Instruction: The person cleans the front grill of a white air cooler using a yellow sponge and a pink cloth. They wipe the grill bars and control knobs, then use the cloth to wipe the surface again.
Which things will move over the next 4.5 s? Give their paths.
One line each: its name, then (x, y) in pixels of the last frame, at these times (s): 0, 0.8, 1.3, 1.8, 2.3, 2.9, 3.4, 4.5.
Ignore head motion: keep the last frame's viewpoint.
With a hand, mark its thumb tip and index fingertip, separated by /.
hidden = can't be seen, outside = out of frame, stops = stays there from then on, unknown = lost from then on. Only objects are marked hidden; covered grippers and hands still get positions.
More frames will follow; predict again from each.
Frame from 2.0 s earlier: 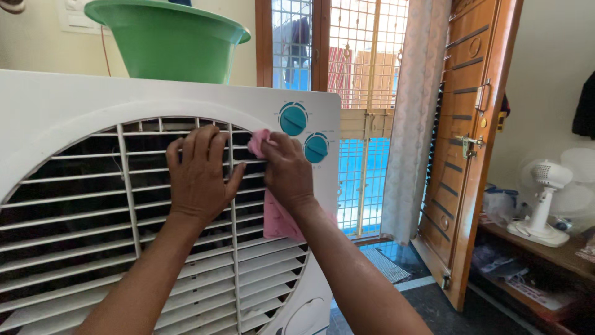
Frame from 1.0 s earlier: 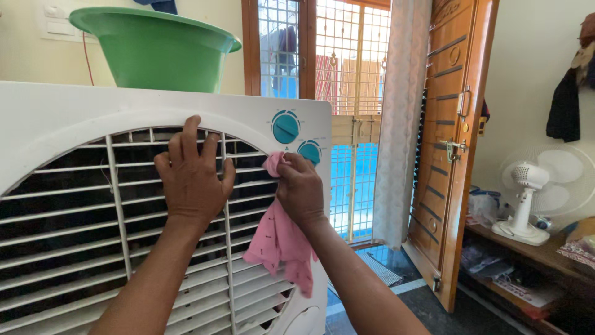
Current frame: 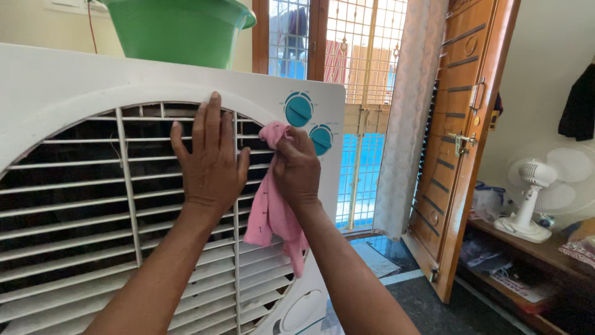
pink cloth: (272, 207) (303, 232) (306, 252) (297, 248) (299, 281) (302, 286) (298, 301) (309, 284)
left hand: (248, 152)/(229, 113) (266, 173)/(251, 116) (278, 210)/(269, 163) (284, 210)/(273, 165) (288, 209)/(274, 164) (292, 222)/(287, 177) (295, 225)/(286, 176) (301, 219)/(292, 220)
right hand: (284, 151)/(276, 139) (305, 169)/(301, 165) (313, 193)/(311, 187) (312, 189)/(314, 184) (314, 220)/(316, 219) (315, 226)/(320, 228) (310, 243)/(310, 241) (305, 199)/(342, 181)

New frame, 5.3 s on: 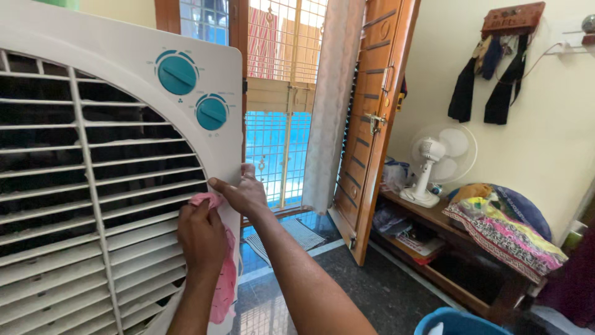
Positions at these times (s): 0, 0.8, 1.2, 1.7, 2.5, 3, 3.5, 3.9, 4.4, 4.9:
pink cloth: (226, 261) (228, 255) (204, 277) (237, 254) (224, 254) (222, 257) (219, 254) (213, 255) (216, 255) (214, 248)
left hand: (212, 206)/(211, 202) (222, 201)/(216, 196) (206, 211)/(205, 207) (215, 203)/(211, 201) (210, 215)/(207, 213) (212, 207)/(211, 207) (212, 197)/(212, 193) (204, 198)/(204, 199) (205, 206)/(209, 203) (209, 184)/(213, 181)

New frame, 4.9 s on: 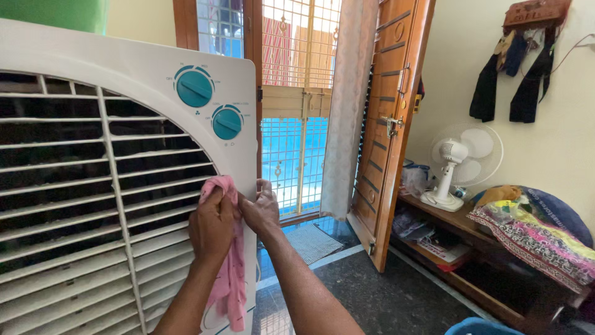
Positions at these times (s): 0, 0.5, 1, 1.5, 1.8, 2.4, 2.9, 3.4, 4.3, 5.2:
pink cloth: (232, 257) (216, 253) (205, 239) (195, 231) (158, 255) (178, 231) (162, 217) (169, 212) (169, 241) (161, 245)
left hand: (226, 194)/(229, 190) (220, 192)/(221, 192) (206, 165)/(202, 170) (187, 163)/(177, 171) (169, 167)/(164, 178) (164, 167)/(169, 175) (104, 128)/(97, 139) (107, 138)/(94, 108) (125, 128)/(131, 125) (91, 141)/(84, 109)
right hand: (233, 192)/(257, 183) (229, 193)/(258, 183) (230, 193)/(259, 183) (232, 193)/(257, 184) (230, 194)/(260, 181) (194, 197)/(220, 181) (207, 165)/(197, 173) (203, 143)/(198, 144) (149, 148)/(135, 164) (156, 166)/(145, 148)

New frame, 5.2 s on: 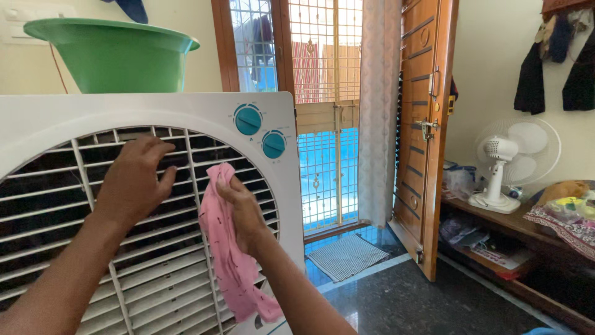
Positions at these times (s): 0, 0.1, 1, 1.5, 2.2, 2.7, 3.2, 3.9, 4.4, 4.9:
pink cloth: (228, 244) (221, 248) (209, 238) (199, 234) (216, 234) (213, 236) (232, 232) (260, 217) (263, 221) (250, 223)
left hand: (177, 168)/(172, 146) (175, 171)/(171, 148) (187, 167)/(180, 136) (183, 158)/(186, 133) (194, 169)/(184, 136) (188, 167)/(183, 134) (182, 170)/(177, 135) (178, 170)/(174, 136) (189, 168)/(182, 132) (190, 168)/(183, 134)
right hand: (221, 183)/(211, 170) (213, 185)/(207, 167) (218, 149)/(205, 145) (194, 159)/(181, 156) (208, 160)/(197, 152) (215, 164)/(201, 157) (209, 161)/(211, 149) (205, 153)/(203, 143) (220, 156)/(217, 146) (221, 156)/(217, 151)

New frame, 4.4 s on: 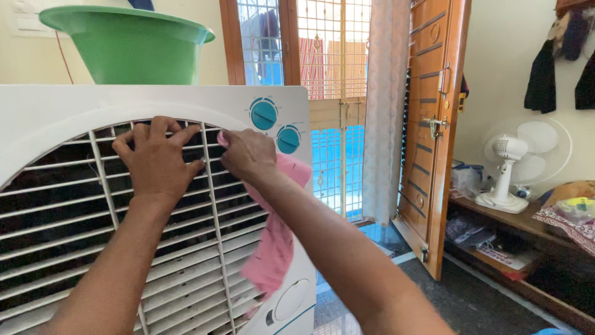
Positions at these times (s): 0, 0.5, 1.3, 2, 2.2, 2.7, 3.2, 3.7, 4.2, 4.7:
pink cloth: (275, 221) (262, 223) (234, 243) (230, 245) (248, 248) (256, 247) (234, 247) (208, 227) (232, 239) (241, 229)
left hand: (203, 167)/(196, 131) (204, 167)/(198, 133) (197, 165)/(193, 130) (200, 169)/(194, 131) (200, 169)/(193, 131) (196, 169)/(192, 132) (193, 166)/(192, 132) (180, 148)/(193, 130) (192, 167)/(195, 130) (188, 170)/(191, 133)
right hand: (233, 155)/(229, 145) (233, 156)/(229, 151) (218, 173)/(216, 168) (222, 175)/(215, 167) (229, 171)/(229, 162) (244, 171)/(238, 156) (220, 177)/(215, 160) (202, 156)/(198, 142) (214, 161)/(212, 152) (209, 139)/(217, 138)

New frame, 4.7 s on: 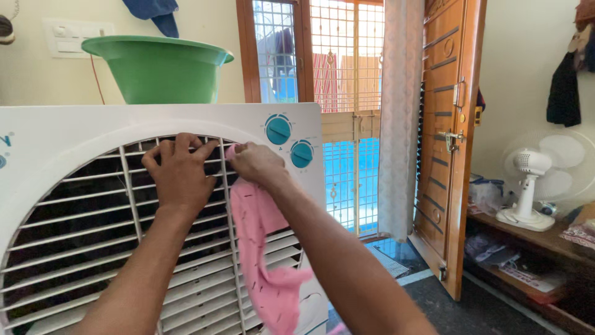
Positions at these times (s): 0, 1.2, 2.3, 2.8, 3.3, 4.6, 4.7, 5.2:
pink cloth: (258, 237) (232, 227) (271, 254) (280, 249) (263, 239) (282, 226) (263, 216) (242, 240)
left hand: (212, 180)/(215, 145) (214, 165)/(222, 143) (214, 180)/(219, 144) (215, 179)/(217, 143) (216, 180)/(218, 144) (214, 180)/(215, 144) stops
right hand: (231, 151)/(238, 150) (220, 172)/(225, 170) (265, 188)/(261, 170) (239, 173)/(246, 163) (247, 170)/(250, 166) (266, 175)/(271, 173) (267, 169)/(272, 177) (255, 163)/(256, 163)

